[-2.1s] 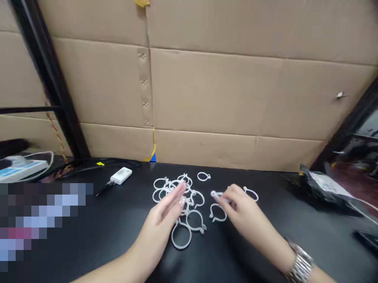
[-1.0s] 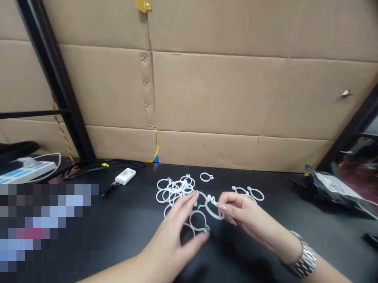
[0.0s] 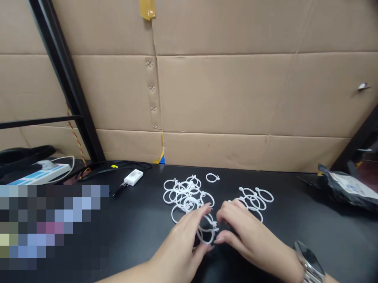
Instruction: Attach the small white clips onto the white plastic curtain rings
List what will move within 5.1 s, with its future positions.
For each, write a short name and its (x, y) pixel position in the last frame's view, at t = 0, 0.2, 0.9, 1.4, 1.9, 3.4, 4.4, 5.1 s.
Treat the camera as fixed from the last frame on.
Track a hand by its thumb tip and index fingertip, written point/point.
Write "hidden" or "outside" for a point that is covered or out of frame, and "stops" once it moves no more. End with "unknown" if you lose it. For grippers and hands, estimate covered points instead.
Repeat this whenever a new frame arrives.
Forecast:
white plastic curtain ring: (206, 231) (208, 236) (213, 241) (214, 247) (212, 241) (215, 247) (216, 256) (214, 254)
left hand: (205, 243)/(211, 209) (208, 250)/(214, 209) (230, 266)/(223, 235) (231, 271)/(224, 239) (226, 260)/(221, 236) (217, 258)/(226, 230) (207, 266)/(227, 248) (222, 274)/(227, 239)
right hand: (214, 235)/(220, 228) (216, 231)/(221, 239) (216, 225)/(222, 244) (218, 229)/(228, 250) (220, 217)/(225, 241) (223, 249)/(235, 268) (216, 266)/(232, 279) (216, 271)/(232, 279)

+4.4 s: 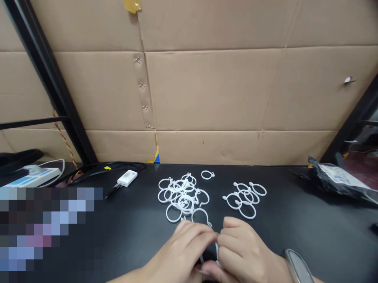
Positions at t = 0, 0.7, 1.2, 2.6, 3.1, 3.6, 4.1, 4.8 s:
white plastic curtain ring: (210, 252) (207, 249) (208, 251) (240, 203) stops
left hand: (202, 262)/(221, 243) (215, 268)/(220, 234) (207, 261)/(221, 237) (197, 219)/(194, 193) (198, 219)/(195, 193) (199, 222)/(197, 196) stops
right hand: (209, 261)/(225, 272) (209, 266)/(226, 273) (214, 254)/(223, 273) (204, 231)/(212, 228) (204, 228)/(210, 231) (199, 232)/(211, 224) (201, 221)/(210, 221) (197, 240)/(209, 226)

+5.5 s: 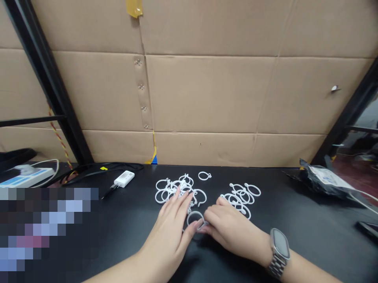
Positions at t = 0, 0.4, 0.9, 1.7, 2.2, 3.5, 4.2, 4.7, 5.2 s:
white plastic curtain ring: (196, 220) (207, 195) (202, 209) (197, 221) (192, 213) (193, 222) stops
left hand: (195, 222)/(194, 196) (195, 221)/(195, 195) (194, 223)/(193, 192) (199, 230)/(201, 206) (191, 221)/(194, 199) (190, 229)/(200, 208) (185, 225)/(199, 209) (186, 226)/(199, 209) (200, 233)/(198, 209)
right hand: (202, 225)/(210, 230) (216, 200)/(221, 211) (211, 206)/(219, 222) (208, 199)/(212, 228) (211, 216)/(207, 212) (209, 221)/(212, 231) (204, 226)/(210, 232) (200, 234)/(209, 234) (211, 202)/(212, 219)

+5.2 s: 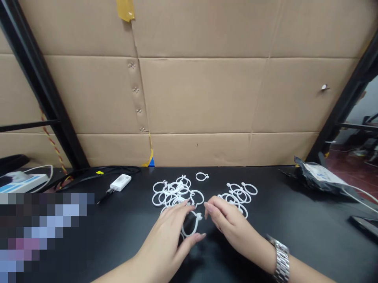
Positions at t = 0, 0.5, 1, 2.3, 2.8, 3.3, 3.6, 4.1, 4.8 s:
white plastic curtain ring: (190, 224) (193, 232) (192, 230) (197, 249) (189, 249) (192, 233) (194, 230) (195, 237) (195, 240)
left hand: (198, 235)/(195, 210) (207, 250)/(198, 221) (205, 247)/(197, 219) (212, 269)/(207, 240) (209, 262)/(199, 246) (201, 226)/(203, 247) (203, 226)/(204, 240) (206, 238)/(207, 244) (209, 243)/(204, 243)
right hand: (208, 203)/(209, 219) (213, 188)/(209, 214) (216, 185)/(208, 209) (201, 235)/(213, 252) (198, 241)/(213, 266) (199, 219)/(214, 244) (203, 209)/(210, 235) (202, 217)/(213, 244) (201, 214)/(214, 240)

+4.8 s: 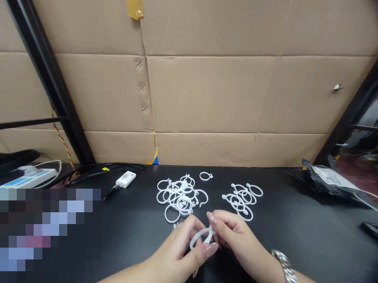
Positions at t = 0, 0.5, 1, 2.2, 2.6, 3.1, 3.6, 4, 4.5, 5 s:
white plastic curtain ring: (201, 239) (204, 243) (203, 243) (200, 241) (204, 247) (204, 247) (239, 191) hidden hidden hidden
white plastic curtain ring: (201, 197) (201, 197) (201, 197) (201, 197) (201, 197) (201, 197) (201, 197) (200, 197) (201, 201) (201, 207)
left hand: (215, 242)/(209, 243) (216, 250)/(212, 246) (220, 257)/(213, 247) (218, 262)/(209, 244) (219, 272)/(214, 249) (224, 282)/(215, 245) (186, 201)/(192, 197) (189, 204)/(195, 201) (190, 204)/(196, 202) (190, 205)/(196, 204)
right hand: (207, 213)/(220, 240) (207, 216)/(222, 242) (206, 218)/(219, 241) (209, 212)/(216, 240) (208, 221)/(220, 244) (206, 220)/(221, 242) (236, 181)/(242, 188) (208, 204)/(205, 202) (207, 207)/(208, 206) (204, 214)/(208, 213)

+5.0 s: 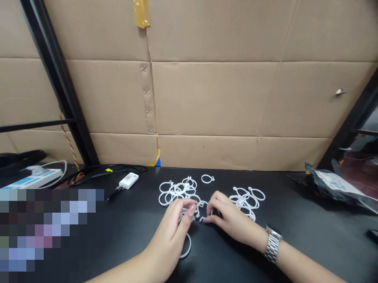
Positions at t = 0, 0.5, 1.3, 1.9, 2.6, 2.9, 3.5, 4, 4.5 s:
white plastic curtain ring: (203, 210) (202, 207) (198, 227) (204, 222) (198, 227) (198, 225) (193, 218) (201, 237) (204, 245)
left hand: (192, 208)/(198, 207) (194, 211)/(194, 195) (193, 218)/(200, 222) (196, 219)/(204, 209) (210, 247)/(203, 206) (208, 243)/(204, 208) (198, 227)/(196, 195) (201, 249)/(208, 204) (218, 270)/(214, 232)
right hand: (206, 217)/(209, 216) (210, 208)/(215, 216) (202, 246)/(205, 243) (207, 226)/(209, 232) (203, 238)/(205, 242) (203, 237)/(203, 242) (208, 224)/(202, 206) (208, 238)/(207, 229) (212, 237)/(213, 249)

